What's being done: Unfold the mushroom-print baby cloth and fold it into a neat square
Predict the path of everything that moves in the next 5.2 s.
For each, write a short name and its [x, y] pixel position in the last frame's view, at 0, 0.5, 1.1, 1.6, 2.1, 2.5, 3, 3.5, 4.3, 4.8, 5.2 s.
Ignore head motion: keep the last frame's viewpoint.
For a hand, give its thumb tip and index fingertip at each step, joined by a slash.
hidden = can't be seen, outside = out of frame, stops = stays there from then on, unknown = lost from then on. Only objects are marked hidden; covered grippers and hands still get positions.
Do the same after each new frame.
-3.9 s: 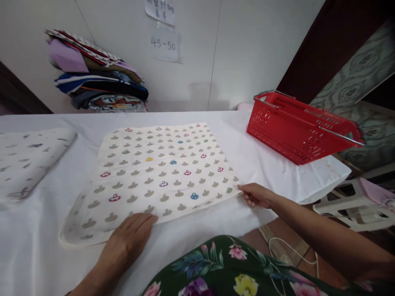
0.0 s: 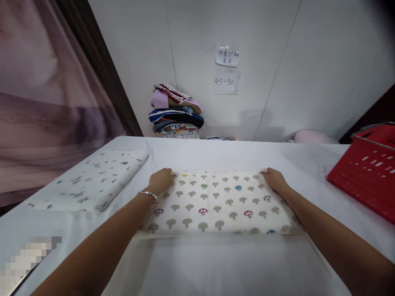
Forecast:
mushroom-print baby cloth: [221, 201] [221, 201] [217, 201] [214, 202] [214, 202] [214, 202] [213, 210] [213, 219] [210, 272] [202, 266] [204, 265]
left hand: [173, 176]/[172, 177] [204, 172]/[201, 173] [204, 170]/[201, 171] [220, 181]/[218, 172] [220, 181]/[219, 171] [207, 184]/[204, 174] [152, 200]/[146, 204] [152, 213]/[154, 214] [140, 237]/[138, 224] [141, 228]/[136, 212] [139, 229]/[136, 213]
right hand: [264, 173]/[264, 176] [264, 171]/[266, 176] [264, 174]/[265, 177] [248, 184]/[247, 173] [239, 187]/[239, 175] [241, 188]/[240, 176] [239, 188]/[239, 178] [255, 227]/[241, 211] [158, 242]/[159, 219] [154, 244]/[145, 230] [155, 225]/[155, 219]

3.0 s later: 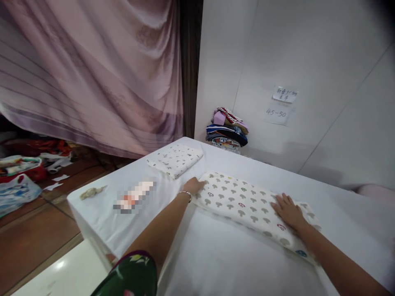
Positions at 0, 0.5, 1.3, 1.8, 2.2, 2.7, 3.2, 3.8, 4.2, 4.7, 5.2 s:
mushroom-print baby cloth: [250, 206] [251, 209] [248, 234] [243, 227] [244, 227] [241, 226] [241, 226] [239, 228] [241, 230] [231, 223] [233, 225]
left hand: [205, 182]/[199, 184] [208, 188]/[205, 191] [197, 200]/[196, 192] [197, 195]/[195, 185] [197, 195]/[195, 185] [196, 193]/[195, 185] [199, 195]/[196, 185] [197, 194]/[195, 184] stops
right hand: [272, 204]/[274, 197] [283, 241]/[271, 223] [206, 209]/[207, 196] [204, 209]/[199, 198] [205, 198]/[205, 195] [202, 194]/[202, 195] [203, 194]/[200, 193] [208, 208]/[209, 195] [217, 210]/[221, 197] [281, 208]/[280, 199] [277, 207]/[270, 200]

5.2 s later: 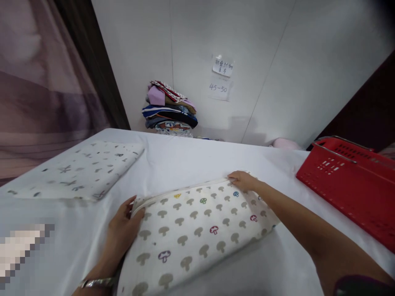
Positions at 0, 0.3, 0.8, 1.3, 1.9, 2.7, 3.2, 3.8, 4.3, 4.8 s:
right hand: [233, 182]/[227, 178] [234, 183]/[229, 182] [229, 181]/[227, 183] [227, 185]/[223, 184] [230, 186]/[227, 185] [223, 183]/[222, 184] [233, 179]/[230, 180] [236, 178]/[234, 178] [247, 176]/[248, 170] [240, 180]/[241, 172]

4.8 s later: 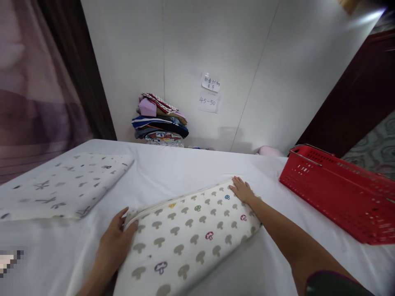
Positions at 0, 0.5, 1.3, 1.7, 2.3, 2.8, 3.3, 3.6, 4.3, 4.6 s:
mushroom-print baby cloth: [192, 233] [192, 239] [218, 238] [221, 235] [219, 232] [229, 240] stops
right hand: [231, 187]/[232, 179] [240, 195]/[240, 187] [261, 203]/[260, 196] [263, 206]/[260, 199] [260, 201]/[259, 196] [228, 208]/[222, 194] [216, 212]/[213, 198] [209, 209]/[207, 195] [222, 194]/[221, 184] [247, 185]/[248, 182]

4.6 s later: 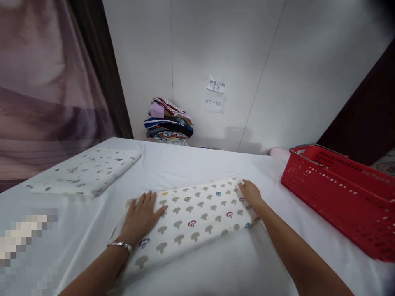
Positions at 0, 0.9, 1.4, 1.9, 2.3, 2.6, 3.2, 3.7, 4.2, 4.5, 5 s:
mushroom-print baby cloth: [188, 216] [188, 216] [188, 216] [188, 221] [211, 214] [224, 202] [227, 202] stops
left hand: [163, 209]/[155, 194] [164, 208]/[155, 195] [143, 207]/[131, 199] [133, 219]/[133, 224] [189, 182]/[188, 180] [245, 182]/[238, 178] [220, 212]/[219, 201] [230, 213]/[228, 204] [227, 208]/[223, 199] [220, 196]/[216, 186] [215, 189]/[211, 180]
right hand: [240, 183]/[242, 180] [227, 186]/[230, 179] [202, 212]/[204, 199] [179, 224]/[183, 206] [205, 193]/[196, 184] [250, 184]/[231, 182] [245, 190]/[240, 194] [249, 197]/[249, 198] [252, 197]/[254, 200] [252, 197]/[252, 196] [232, 207]/[231, 193]

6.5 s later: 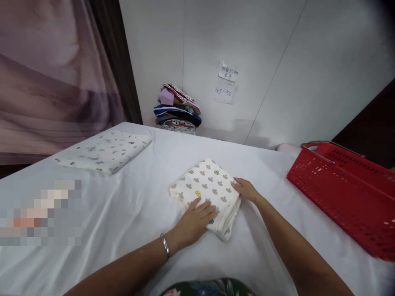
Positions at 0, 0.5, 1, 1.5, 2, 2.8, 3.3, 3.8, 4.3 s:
mushroom-print baby cloth: [207, 195] [202, 189] [202, 188] [202, 186] [201, 188] stops
left hand: [209, 228]/[221, 215] [158, 203]/[173, 192] [176, 209]/[182, 203] [182, 205]/[183, 205] [178, 213]/[183, 208] [178, 208]/[180, 209] [176, 215]/[180, 209] [189, 213]/[187, 208] [204, 218]/[208, 199]
right hand: [233, 183]/[232, 179] [231, 209]/[227, 203] [215, 214]/[208, 210] [211, 212]/[207, 207] [212, 216]/[206, 210] [215, 213]/[206, 206] [213, 217]/[205, 211] [209, 220]/[202, 214] [231, 208]/[227, 199]

